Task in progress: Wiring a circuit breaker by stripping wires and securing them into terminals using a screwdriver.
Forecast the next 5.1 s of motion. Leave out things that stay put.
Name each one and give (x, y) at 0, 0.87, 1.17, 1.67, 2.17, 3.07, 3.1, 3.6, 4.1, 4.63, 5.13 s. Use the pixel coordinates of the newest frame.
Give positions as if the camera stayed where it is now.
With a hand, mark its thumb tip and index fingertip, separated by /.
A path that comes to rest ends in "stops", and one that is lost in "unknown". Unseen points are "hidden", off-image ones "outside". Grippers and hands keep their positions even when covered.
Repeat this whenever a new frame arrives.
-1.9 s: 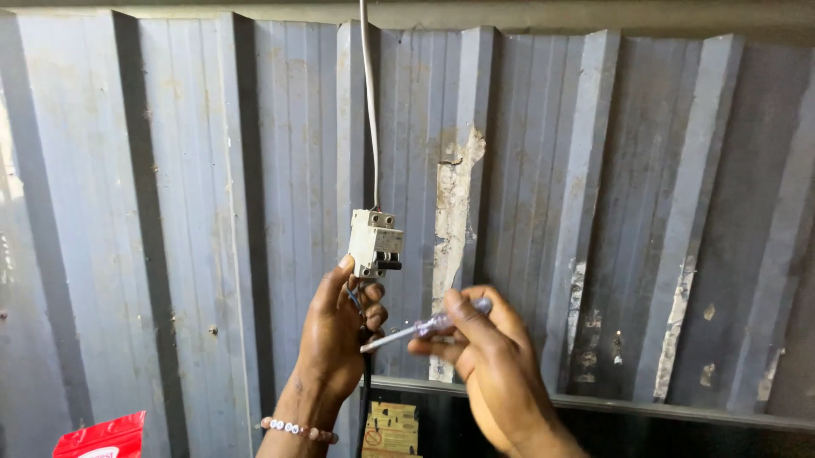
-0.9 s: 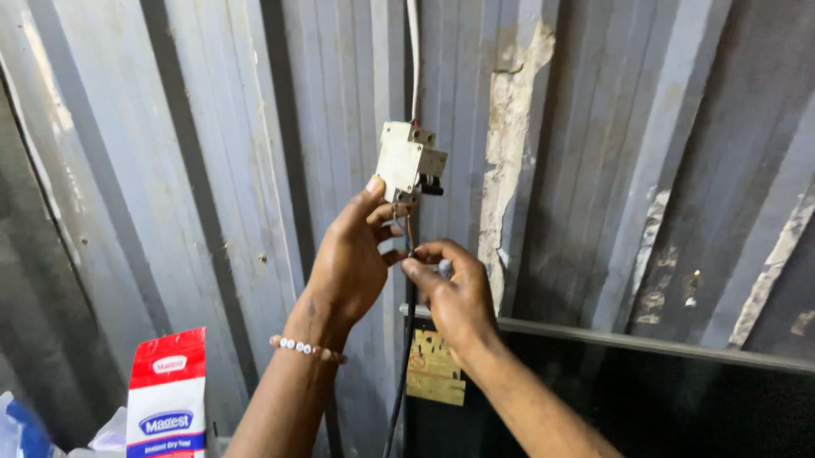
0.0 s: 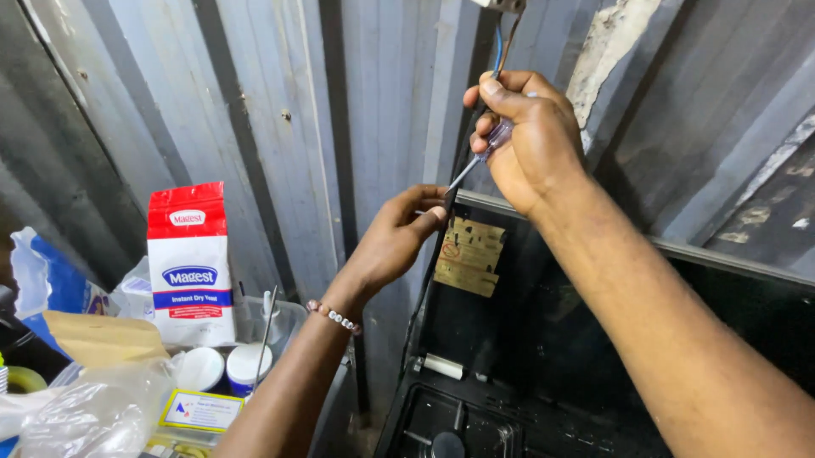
clear-handled tester screwdriver: (490, 142) hidden hidden hidden hidden hidden hidden hidden (644, 280) (482, 415) (452, 373)
black power cable with stripped wires: (455, 191) (395, 207) (379, 227) (429, 253) (402, 254) (396, 247) (395, 247) (397, 247) (412, 243) (506, 323) (470, 304)
dark glass stove lid: (611, 331) (646, 356) (646, 387) (712, 427) (678, 391) (640, 343) (640, 343) (629, 340) (634, 347) (589, 355) (589, 355)
left hand: (442, 209)/(453, 195) (391, 230)/(410, 234) (374, 253)/(394, 259) (418, 281)/(437, 290) (391, 281)/(414, 292) (388, 271)/(407, 282) (386, 272)/(404, 281) (389, 272)/(409, 280) (422, 277)/(425, 280) (499, 372)/(497, 383) (466, 343)/(463, 365)
right hand: (482, 87)/(485, 87) (556, 241)/(544, 218) (553, 263)/(542, 251) (634, 280)/(604, 265) (614, 253)/(584, 240) (586, 206)/(585, 197) (585, 206)/(585, 197) (578, 224)/(579, 209) (617, 281)/(616, 257) (511, 339)/(493, 324) outside

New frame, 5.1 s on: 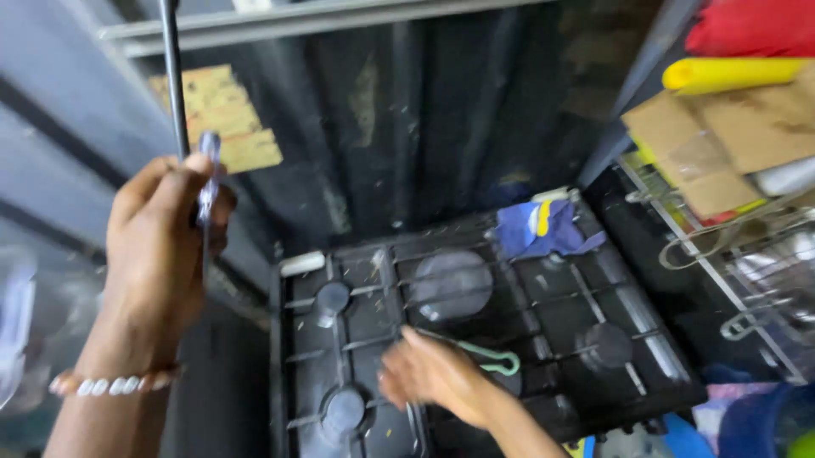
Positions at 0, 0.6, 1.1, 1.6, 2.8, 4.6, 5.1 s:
clear-handled tester screwdriver: (208, 197) (180, 177) (202, 268) hidden (175, 241) (74, 212) (33, 74)
black power cable with stripped wires: (178, 114) (172, 199) (226, 333) hidden (141, 249) (14, 183) outside
left hand: (205, 161)/(215, 185) (159, 147)/(203, 152) (193, 228)/(189, 239) (248, 243)/(245, 260) (153, 255)/(216, 246) (35, 196)/(110, 190) (9, 58)/(37, 36)
right hand: (407, 334)/(383, 367) outside outside outside outside unknown

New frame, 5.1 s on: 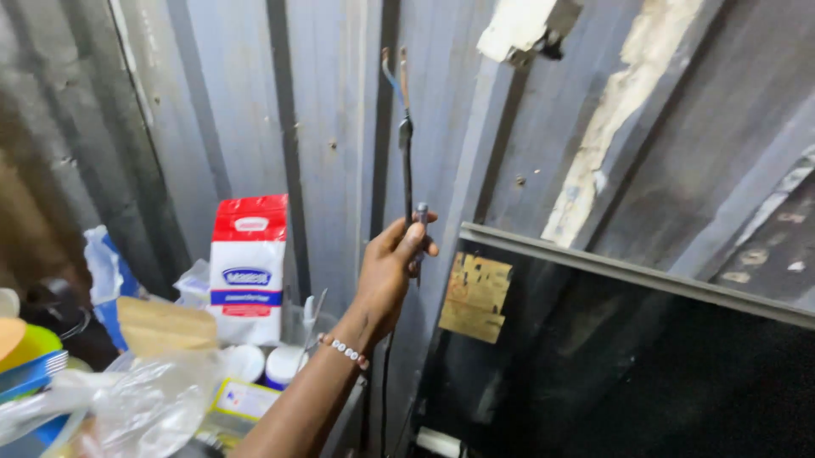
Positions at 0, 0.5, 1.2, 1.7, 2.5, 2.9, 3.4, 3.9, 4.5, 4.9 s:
white circuit breaker: (525, 28) (525, 28) (525, 28) (525, 28) (536, 10) (542, 17) (552, 4) (549, 11) (546, 19) (551, 19)
clear-handled tester screwdriver: (420, 237) (464, 235) (509, 240) (652, 65) (624, 60) (631, 62) (640, 35) (644, 40) outside outside
black power cable with stripped wires: (409, 204) (455, 203) (477, 204) (429, 165) (475, 144) (494, 157) stops
left hand: (420, 228)/(434, 220) (466, 226)/(483, 225) (479, 228)/(486, 222) (431, 161)/(450, 144) (476, 127)/(483, 112) (500, 119)/(502, 111) (507, 114)/(509, 113) (508, 109)/(504, 113) (506, 111)/(501, 118) (507, 114)/(505, 122)

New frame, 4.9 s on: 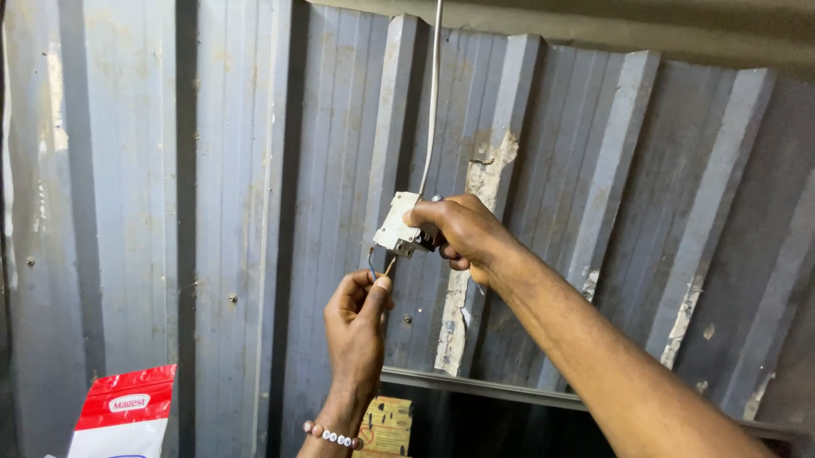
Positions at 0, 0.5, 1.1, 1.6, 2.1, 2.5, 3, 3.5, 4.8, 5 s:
white circuit breaker: (402, 224) (404, 224) (388, 229) (385, 232) (378, 230) (377, 231) (373, 227) stops
clear-handled tester screwdriver: (439, 204) (463, 254) (428, 211) (423, 218) (417, 216) (414, 219) (444, 231) (434, 298) (414, 272) (423, 273)
black power cable with stripped wires: (381, 308) (381, 309) (377, 316) (377, 331) (376, 342) (373, 347) stops
left hand: (385, 279)/(384, 284) (384, 279)/(385, 285) (382, 277)/(382, 282) (381, 280)/(375, 284) (356, 264)/(373, 257) (359, 257)/(369, 262) (348, 250)/(368, 240) stops
right hand: (409, 219)/(438, 223) (410, 218)/(426, 223) (396, 232)/(427, 229) (389, 237)/(414, 234) (383, 237)/(395, 235) (384, 238)/(400, 234) (421, 231)/(427, 249) (431, 307)/(431, 292) (406, 288)/(428, 282) (400, 285)/(431, 267)

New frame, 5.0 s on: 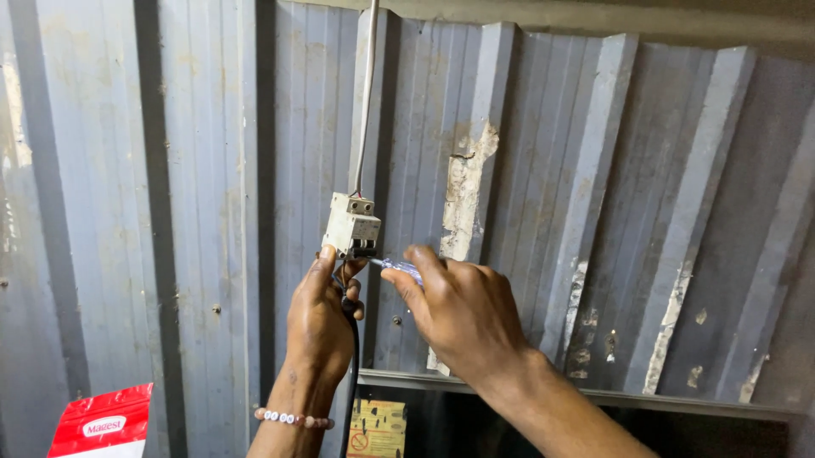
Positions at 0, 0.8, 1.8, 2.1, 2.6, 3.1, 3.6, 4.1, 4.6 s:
clear-handled tester screwdriver: (406, 270) (410, 268) (399, 273) (397, 275) (413, 274) (397, 278) (411, 274) (389, 273) (402, 277)
right hand: (383, 283)/(414, 263) (389, 275)/(430, 289) (396, 286)/(400, 265) (392, 286)/(410, 283) (390, 278)/(399, 271) (387, 285)/(405, 288) (394, 271)/(400, 285) (390, 288)/(413, 294) (382, 278)/(398, 284)

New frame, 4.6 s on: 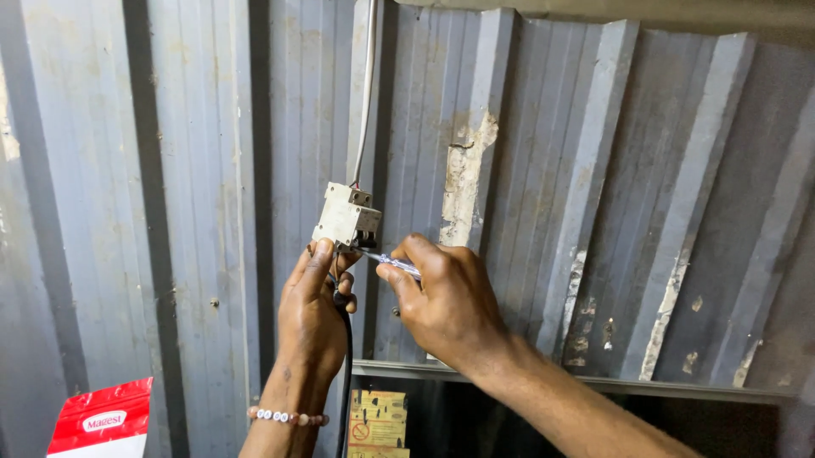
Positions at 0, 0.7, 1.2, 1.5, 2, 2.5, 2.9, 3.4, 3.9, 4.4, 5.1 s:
white circuit breaker: (348, 218) (344, 214) (357, 214) (356, 214) (360, 212) (363, 212) (373, 212) (380, 195) (376, 200) (369, 202) (358, 209)
clear-handled tester screwdriver: (402, 266) (408, 264) (421, 199) (405, 205) (391, 208) (406, 214) (417, 224) (429, 216) (417, 231) (419, 251) (424, 285)
black power cable with stripped wires: (349, 347) (345, 336) (351, 325) (349, 327) (348, 310) (351, 303) (340, 285) (333, 283) (329, 279) (324, 263) (339, 310)
left hand: (327, 243)/(339, 237) (330, 253)/(323, 241) (342, 268)/(342, 264) (353, 267)/(353, 265) (353, 263)/(355, 267) (353, 261)/(354, 263) (362, 260)/(359, 262) (349, 257)/(346, 255) (338, 262)/(338, 261) (338, 253)/(339, 253) (345, 250)/(344, 250)
right hand: (382, 268)/(399, 273) (405, 262)/(403, 263) (395, 216)/(393, 206) (364, 210)/(388, 202) (372, 205)/(389, 206) (374, 204)/(390, 203) (390, 202)/(397, 205) (407, 192)/(401, 190) (397, 193)/(393, 186) (390, 211)/(402, 214) (423, 294)/(418, 276)

